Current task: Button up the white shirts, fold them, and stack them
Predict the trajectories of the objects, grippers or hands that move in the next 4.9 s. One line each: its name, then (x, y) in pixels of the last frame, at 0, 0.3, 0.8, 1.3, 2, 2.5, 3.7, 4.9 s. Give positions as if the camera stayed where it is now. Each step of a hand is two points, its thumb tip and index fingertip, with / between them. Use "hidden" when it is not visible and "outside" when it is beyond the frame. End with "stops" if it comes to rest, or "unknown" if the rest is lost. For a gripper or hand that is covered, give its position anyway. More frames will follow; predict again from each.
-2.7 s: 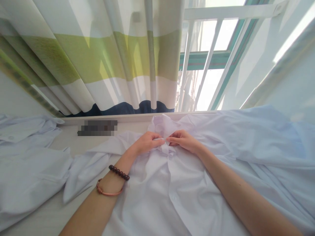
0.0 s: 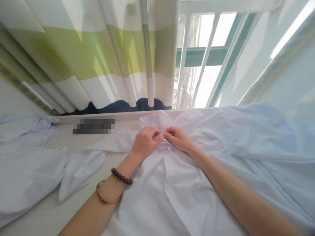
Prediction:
left hand: (161, 134)/(161, 136) (162, 135)/(160, 139) (158, 134)/(158, 139) (160, 136)/(158, 140) (161, 136)/(158, 140) (161, 136)/(159, 139) (160, 136)/(159, 137) (141, 124)/(142, 123)

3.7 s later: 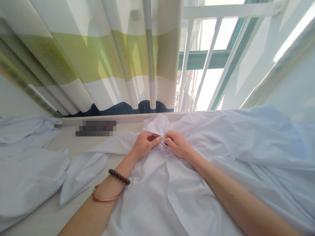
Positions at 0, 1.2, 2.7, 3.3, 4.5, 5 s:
white button-up shirt: (169, 186) (170, 187) (171, 195) stops
left hand: (162, 139)/(162, 140) (144, 127)/(144, 126) (145, 117)/(147, 114) (143, 123)/(145, 116) (138, 125)/(143, 130) (145, 131)/(145, 122)

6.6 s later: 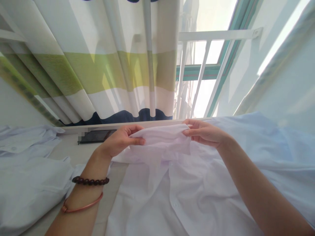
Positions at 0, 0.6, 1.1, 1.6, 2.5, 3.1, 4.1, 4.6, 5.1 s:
left hand: (146, 142)/(145, 136) (138, 138)/(141, 127) (139, 135)/(140, 124) (134, 133)/(142, 121) (150, 137)/(148, 130) (146, 135)/(145, 136) (144, 132)/(142, 133) (142, 133)/(139, 131) (151, 139)/(151, 140)
right hand: (184, 133)/(183, 130) (181, 134)/(185, 133) (182, 135)/(181, 132) (180, 120)/(173, 126) (176, 132)/(173, 128) (180, 127)/(175, 125) (176, 127)/(189, 135) (188, 131)/(184, 130) (187, 134)/(174, 128)

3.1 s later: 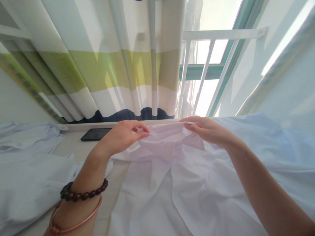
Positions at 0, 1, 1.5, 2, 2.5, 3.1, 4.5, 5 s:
white button-up shirt: (175, 195) (175, 195) (176, 195) (176, 195) (176, 195) (176, 196) (168, 183) (168, 181)
left hand: (150, 133)/(148, 134) (147, 130)/(145, 131) (145, 131)/(142, 129) (154, 137)/(154, 138) (147, 133)/(150, 136) (152, 137)/(154, 141) (160, 126)/(158, 118) (148, 128)/(143, 122)
right hand: (184, 125)/(178, 124) (179, 125)/(192, 134) (191, 130)/(187, 129) (191, 133)/(177, 126) (190, 142)/(172, 126) (197, 142)/(176, 144) (171, 127)/(170, 121) (181, 123)/(184, 116)

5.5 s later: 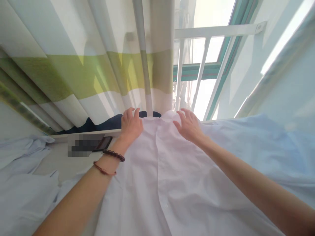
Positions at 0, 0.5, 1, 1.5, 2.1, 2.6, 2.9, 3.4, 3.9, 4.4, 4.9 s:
white button-up shirt: (162, 187) (162, 193) (162, 197) (164, 203) (162, 210) (162, 207) (159, 194) (158, 176) (160, 184) (166, 203) (169, 226)
left hand: (140, 120)/(139, 110) (157, 156)/(155, 145) (154, 150)/(151, 139) (149, 153)/(145, 141) (148, 178)/(145, 160) (151, 151)/(150, 144) (148, 135)/(148, 127) (142, 114)/(142, 113) (155, 143)/(152, 132) (146, 185)/(149, 164) outside/(158, 221)
right hand: (175, 121)/(178, 113) (171, 156)/(169, 144) (176, 151)/(175, 140) (178, 147)/(180, 137) (183, 167)/(182, 151) (180, 142)/(185, 133) (177, 134)/(179, 123) (183, 107)/(181, 109) (171, 134)/(173, 123) (183, 210)/(176, 195) outside

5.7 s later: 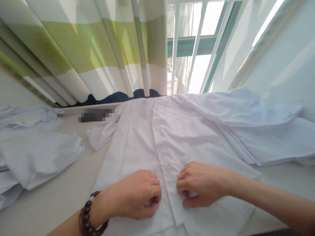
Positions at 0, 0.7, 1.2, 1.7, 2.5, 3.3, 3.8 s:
white button-up shirt: (162, 154) (161, 149) (162, 151) (163, 153) (162, 151) (160, 146) (161, 148)
left hand: (154, 204)/(154, 207) (164, 211)/(161, 200) (160, 194)/(158, 197) (159, 224)/(157, 221) (152, 149)/(152, 135) (144, 122)/(144, 119) (99, 130)/(91, 133)
right hand: (188, 210)/(190, 200) (175, 181)/(174, 171) (176, 164)/(180, 168) (178, 168)/(181, 170) (187, 138)/(185, 126) (169, 119)/(171, 112) (170, 118)/(172, 111)

